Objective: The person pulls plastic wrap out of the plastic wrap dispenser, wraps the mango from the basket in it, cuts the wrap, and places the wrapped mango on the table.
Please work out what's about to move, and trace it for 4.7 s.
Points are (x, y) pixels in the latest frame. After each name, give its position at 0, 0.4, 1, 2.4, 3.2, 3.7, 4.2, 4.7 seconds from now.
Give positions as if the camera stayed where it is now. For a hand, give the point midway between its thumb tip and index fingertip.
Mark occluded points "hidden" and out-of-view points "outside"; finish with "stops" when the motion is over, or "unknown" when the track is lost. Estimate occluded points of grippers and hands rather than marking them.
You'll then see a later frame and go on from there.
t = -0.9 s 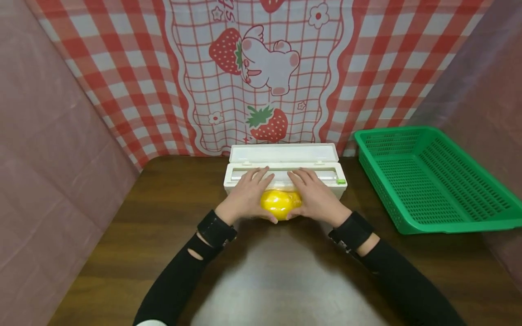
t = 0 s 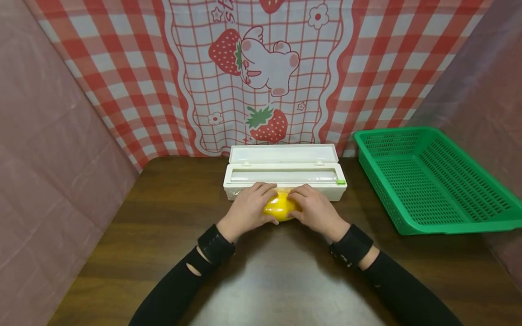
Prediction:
yellow mango in clear plastic wrap: (281, 206) (282, 207) (283, 211) (277, 203) (281, 194) (281, 194) (288, 201) (283, 226)
left hand: (282, 207) (284, 209) (294, 209) (267, 181) (261, 175) (263, 174) (277, 198) (273, 224)
right hand: (292, 206) (290, 205) (289, 212) (283, 192) (310, 170) (312, 172) (317, 180) (299, 213)

